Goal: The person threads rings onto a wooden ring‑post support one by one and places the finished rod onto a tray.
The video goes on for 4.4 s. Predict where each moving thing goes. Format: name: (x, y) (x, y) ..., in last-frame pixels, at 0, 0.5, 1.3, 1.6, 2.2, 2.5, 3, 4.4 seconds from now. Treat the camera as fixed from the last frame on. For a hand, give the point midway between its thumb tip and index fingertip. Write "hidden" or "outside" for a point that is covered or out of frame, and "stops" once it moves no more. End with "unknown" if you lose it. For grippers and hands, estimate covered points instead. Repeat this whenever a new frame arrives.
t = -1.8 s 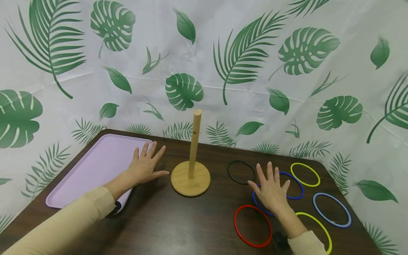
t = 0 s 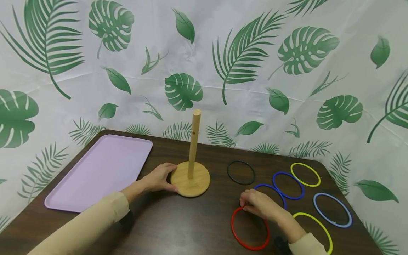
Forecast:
red ring: (250, 228) (246, 224) (242, 162) (231, 142) (204, 122) (199, 133) (197, 161) (191, 177)
right hand: (245, 208) (246, 203) (253, 153) (243, 136) (219, 117) (214, 127) (211, 154) (204, 167)

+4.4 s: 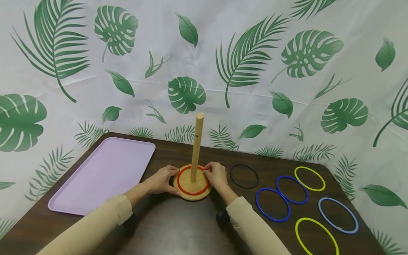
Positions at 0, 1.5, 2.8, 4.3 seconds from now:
right hand: (206, 170) (207, 171) (259, 170) (261, 171)

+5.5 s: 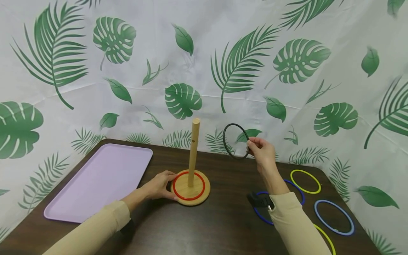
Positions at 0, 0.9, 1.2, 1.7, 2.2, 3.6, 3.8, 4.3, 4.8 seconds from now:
black ring: (237, 141) (214, 130) (207, 130) (197, 139) (196, 168) (190, 183) stops
right hand: (250, 141) (229, 126) (222, 125) (212, 134) (211, 161) (204, 174) stops

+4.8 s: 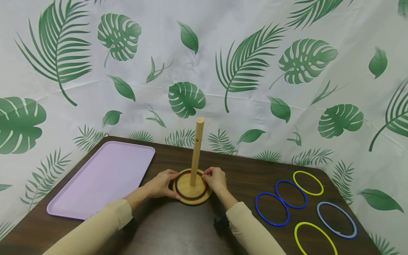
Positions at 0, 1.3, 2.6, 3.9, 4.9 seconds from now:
dark blue ring: (272, 209) (272, 209) (272, 209) (257, 204) (243, 160)
right hand: (205, 176) (242, 169) (267, 188) (264, 192) (254, 153)

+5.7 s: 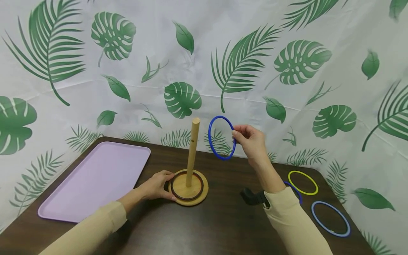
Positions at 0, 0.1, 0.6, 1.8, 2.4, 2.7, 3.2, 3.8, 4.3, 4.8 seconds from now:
dark blue ring: (222, 138) (219, 137) (208, 134) (195, 175) (191, 184) stops
right hand: (235, 130) (232, 129) (221, 126) (208, 165) (205, 174) (203, 175) (202, 176) (202, 175) (213, 175) (242, 177)

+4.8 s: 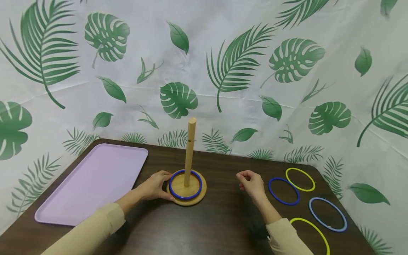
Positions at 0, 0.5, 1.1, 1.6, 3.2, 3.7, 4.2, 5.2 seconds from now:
yellow ring: (309, 239) (309, 239) (309, 239) (309, 239) (291, 227) (278, 202) (261, 171) (219, 137)
right hand: (240, 175) (275, 184) (295, 204) (301, 215) (298, 212) (288, 190) (273, 161) (232, 126)

